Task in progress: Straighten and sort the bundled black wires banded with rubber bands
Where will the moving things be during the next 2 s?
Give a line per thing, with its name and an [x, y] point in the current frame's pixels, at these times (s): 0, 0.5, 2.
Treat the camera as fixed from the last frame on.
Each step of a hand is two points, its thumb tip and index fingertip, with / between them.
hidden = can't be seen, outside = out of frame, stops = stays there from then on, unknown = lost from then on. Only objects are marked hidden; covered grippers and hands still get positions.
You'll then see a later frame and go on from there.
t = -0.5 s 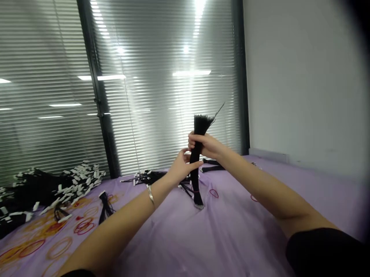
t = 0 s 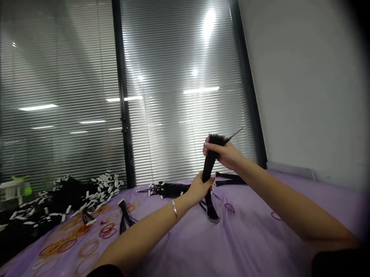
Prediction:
thick bundle of black wires: [208, 173] [206, 177] [200, 177]
left hand: [216, 177]/[213, 181] [212, 181]/[210, 180] [206, 174]/[207, 181]
right hand: [205, 147]/[206, 145] [201, 148]/[201, 149] [229, 144]/[230, 143]

